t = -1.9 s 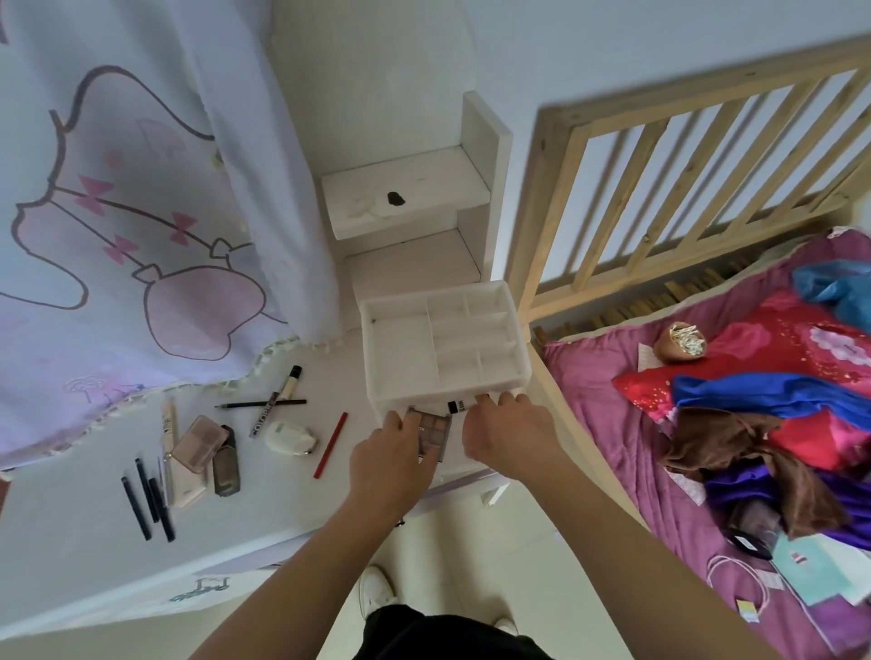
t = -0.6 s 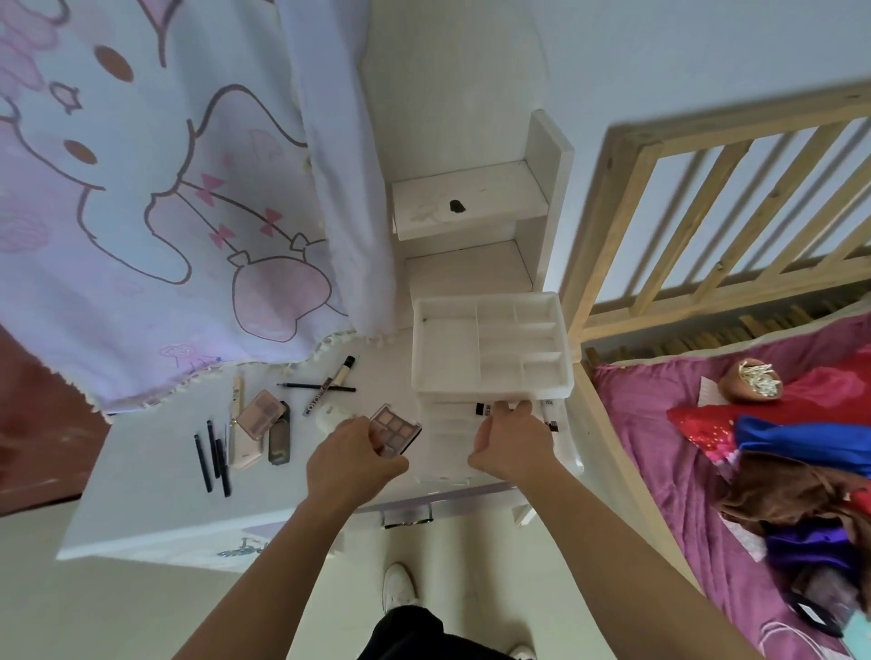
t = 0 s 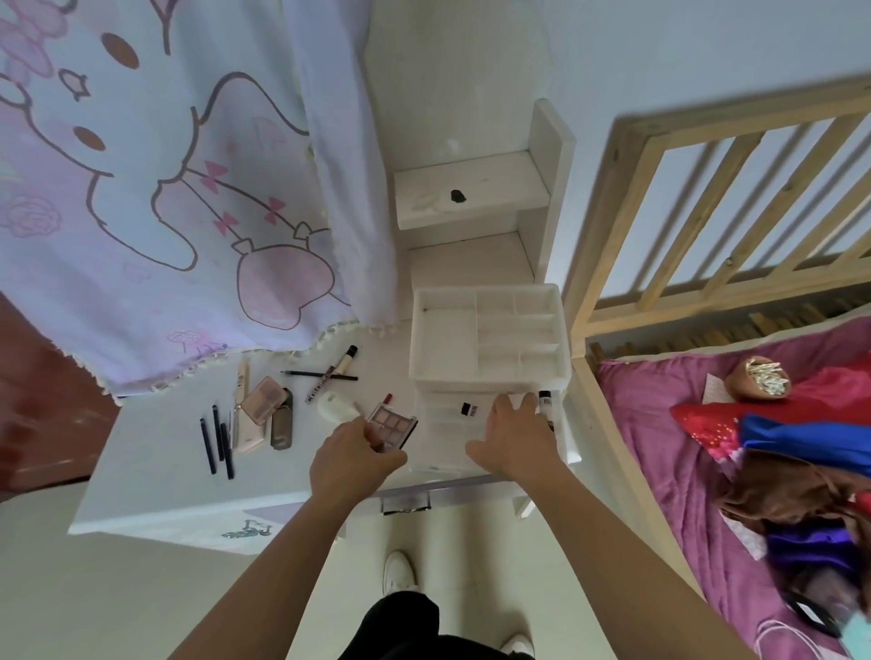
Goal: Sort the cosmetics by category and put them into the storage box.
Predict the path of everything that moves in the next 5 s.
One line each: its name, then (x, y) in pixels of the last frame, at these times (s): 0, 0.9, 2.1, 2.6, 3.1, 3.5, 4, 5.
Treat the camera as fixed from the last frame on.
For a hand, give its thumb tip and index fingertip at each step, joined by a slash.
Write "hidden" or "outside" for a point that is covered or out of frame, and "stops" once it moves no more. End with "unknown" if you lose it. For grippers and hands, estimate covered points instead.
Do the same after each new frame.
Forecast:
brown nine-pan eyeshadow palette: (392, 427) (279, 420) (194, 432) stops
small white tube with black cap: (471, 410) (348, 378) (299, 384) stops
rounded pink compact: hidden (357, 394) (309, 410) stops
small white tube with black cap: (546, 407) (546, 407) (546, 407) (546, 407) (499, 430) (512, 393) (345, 426) hidden
left hand: (397, 454)/(379, 449) (293, 439)/(276, 438) (236, 394)/(230, 391) (395, 384)/(399, 398) (432, 417)/(425, 439) (414, 390)/(419, 418) (292, 478)/(290, 460) (411, 405)/(419, 359)
right hand: (481, 439)/(502, 411) (335, 390)/(347, 376) (295, 381)/(309, 372) (508, 415)/(511, 428) (493, 428)/(508, 409) (504, 387)/(514, 368) (339, 415)/(351, 407) (522, 482)/(550, 462)

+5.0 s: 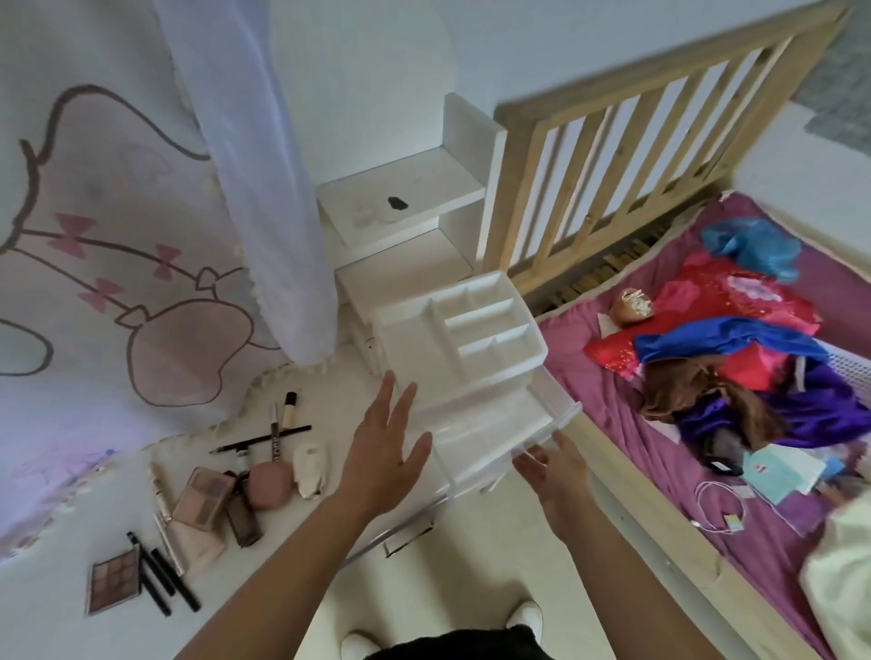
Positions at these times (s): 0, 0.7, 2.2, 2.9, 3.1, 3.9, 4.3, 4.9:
clear plastic drawer: (497, 429) (475, 401) (484, 396) stops
clear plastic drawer: hidden hidden (486, 412) (486, 412) (486, 412) (484, 412) (486, 417) (498, 429)
left hand: (430, 432)/(410, 382) (436, 437)/(415, 371) (457, 447)/(418, 429) (456, 439)/(430, 417) (463, 442)/(433, 424) (458, 443)/(412, 427) (448, 459)/(428, 448) (470, 474)/(439, 428)
right hand: (539, 462)/(550, 433) (512, 409)/(505, 385) (532, 412)/(528, 376) (530, 411)/(524, 371) (533, 411)/(525, 373) (528, 407)/(528, 376) (528, 400)/(533, 383) (539, 412)/(545, 405)

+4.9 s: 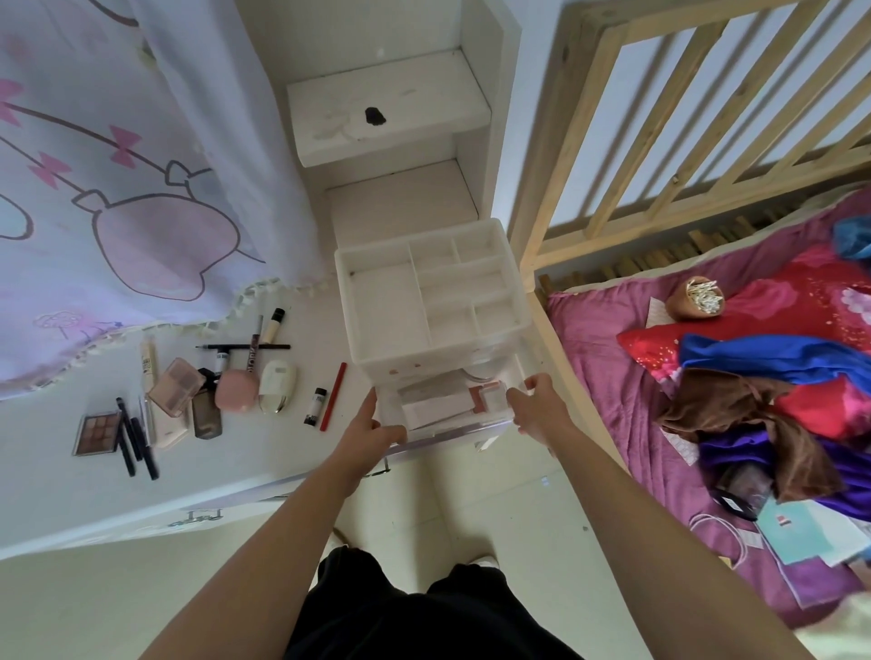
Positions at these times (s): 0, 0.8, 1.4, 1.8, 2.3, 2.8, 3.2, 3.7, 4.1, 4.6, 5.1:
flat silver makeup palette: (435, 401) (447, 405) (441, 390) (379, 395) (307, 411) (242, 400) (214, 380) (230, 325) stops
clear square palette: hidden hidden hidden (436, 396) (422, 403) (337, 380) (317, 389) (320, 375) stops
small pink blush in clear case: (483, 397) (483, 397) (483, 397) (483, 397) (483, 397) (483, 397) (483, 397) (483, 397) (483, 397) (487, 418) (481, 396)
left hand: (404, 439)/(391, 384) (455, 420)/(421, 385) (429, 405)/(416, 403) (372, 410)/(360, 412) (296, 409)/(291, 419) (221, 405)/(225, 409) (191, 392)/(191, 395) (241, 384)/(239, 381) (378, 402)/(368, 402) (398, 458)/(396, 449) (396, 422)/(403, 440)
right hand: (508, 395)/(522, 388) (512, 403)/(525, 385) (521, 399)/(525, 382) (485, 394)/(495, 381) (414, 424)/(441, 394) (328, 373)/(341, 395) (309, 399)/(317, 393) (332, 385)/(329, 386) (466, 407)/(493, 369) (483, 424)/(499, 391) (456, 430)/(499, 363)

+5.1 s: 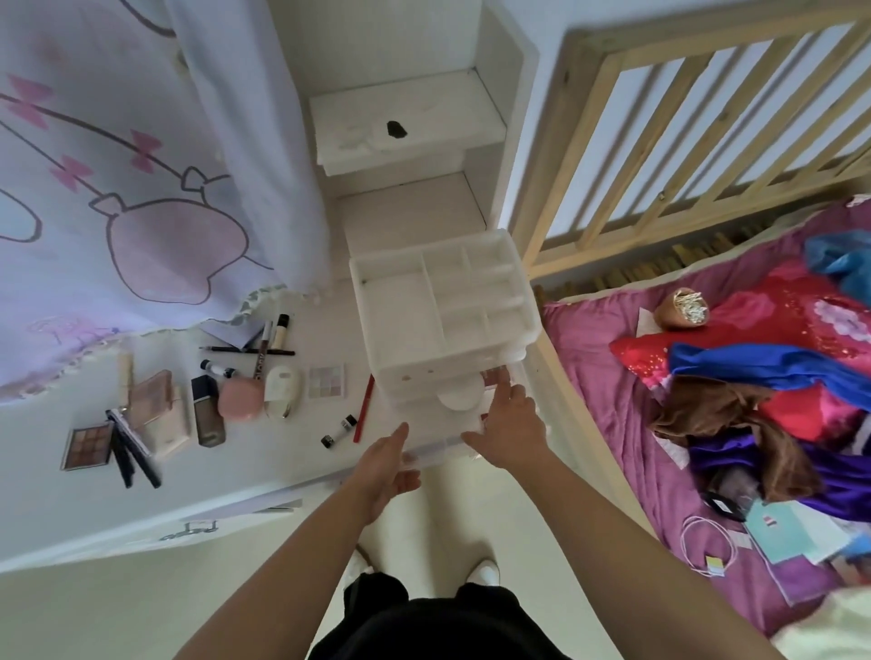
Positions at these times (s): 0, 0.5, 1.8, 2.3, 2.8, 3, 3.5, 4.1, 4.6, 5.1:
round white powder jar: (460, 392) (460, 392) (453, 407) (229, 449) (240, 448) stops
small pink blush in clear case: (489, 400) (491, 408) (538, 397) (308, 414) (332, 407) (329, 406) (324, 413) stops
small brown eyeshadow quad: hidden (493, 378) (493, 378) (493, 378) (493, 378) (493, 378) (493, 378) (472, 394) (457, 408) (327, 424)
left hand: (408, 426)/(413, 444) (400, 419)/(403, 437) (480, 422)/(431, 400) (259, 461)/(210, 453) (239, 465)/(217, 449) (224, 447)/(215, 437) (366, 385)/(342, 344) (378, 383)/(384, 382) (363, 381)/(379, 396) (267, 470)/(251, 452)
right hand: (466, 434)/(507, 368) (473, 429)/(489, 402) (526, 406)/(539, 370) (289, 437)/(276, 392) (302, 410)/(310, 378) (293, 390)/(300, 383) (480, 419)/(494, 395) (468, 410)/(478, 382) (445, 428)/(451, 378) (309, 442)/(318, 410)

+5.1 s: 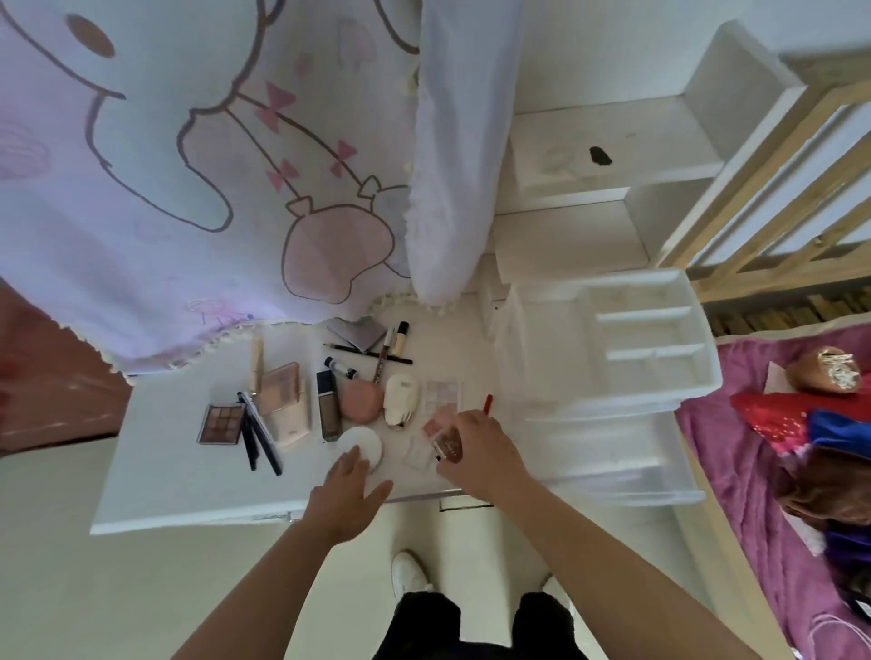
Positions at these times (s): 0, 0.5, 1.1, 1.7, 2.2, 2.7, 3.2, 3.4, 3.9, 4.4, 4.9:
clear plastic drawer: (606, 459) (606, 459) (600, 460) (586, 418) (593, 412) stops
clear plastic drawer: hidden hidden hidden hidden (579, 424) (579, 424) (575, 425) (577, 424) (577, 422) (582, 436) (593, 457)
small brown eyeshadow quad: (448, 442) (438, 377) stops
left hand: (390, 480)/(370, 458) (380, 470)/(368, 454) (542, 480)/(541, 483) (496, 394)/(496, 402) (501, 410)/(507, 411) (506, 403)/(505, 414) (512, 422)/(516, 422) (522, 436)/(521, 428) (531, 430)/(534, 427) (530, 416)/(535, 435) (533, 471)/(519, 475)
right hand: (441, 462)/(449, 429) (456, 423)/(457, 413) (648, 483)/(651, 487) (613, 436)/(620, 408) (642, 455)/(646, 424) (637, 447)/(646, 407) (606, 422)/(608, 431) (599, 413)/(602, 442) (600, 414)/(590, 430) (606, 448)/(598, 457) (622, 485)/(634, 521)

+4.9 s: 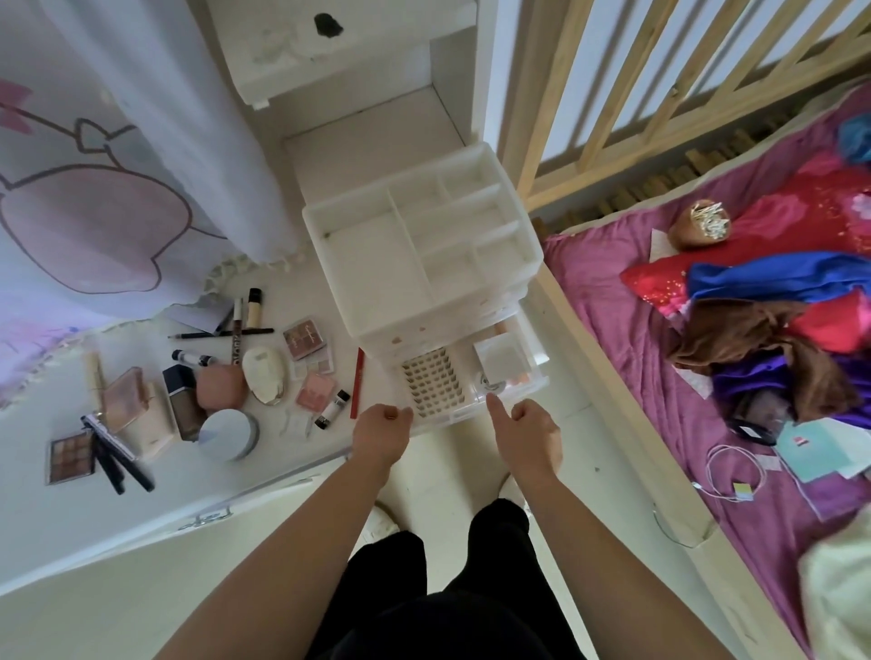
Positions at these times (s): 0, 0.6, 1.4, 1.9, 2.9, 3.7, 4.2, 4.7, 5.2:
false eyelash tray: (433, 382) (439, 374) (441, 370) (433, 377) (421, 411) (85, 448) (49, 432) stops
white square compact: (501, 358) (487, 353) (485, 368) (466, 370) (498, 392) (238, 352) (248, 331) stops
left hand: (409, 408)/(401, 415) (434, 388)/(416, 378) (429, 383)/(426, 372) (402, 392)/(401, 373) (399, 415)/(406, 410) (80, 469)/(93, 461) (204, 405)/(212, 411) (403, 391)/(387, 393) (408, 401)/(396, 397)
right hand: (495, 397)/(510, 428) (488, 387)/(482, 338) (481, 315)/(471, 364) (461, 327)/(464, 365) (501, 354)/(466, 391) (227, 378)/(213, 371) (313, 383)/(311, 389) (484, 384)/(498, 350) (463, 398)/(475, 368)

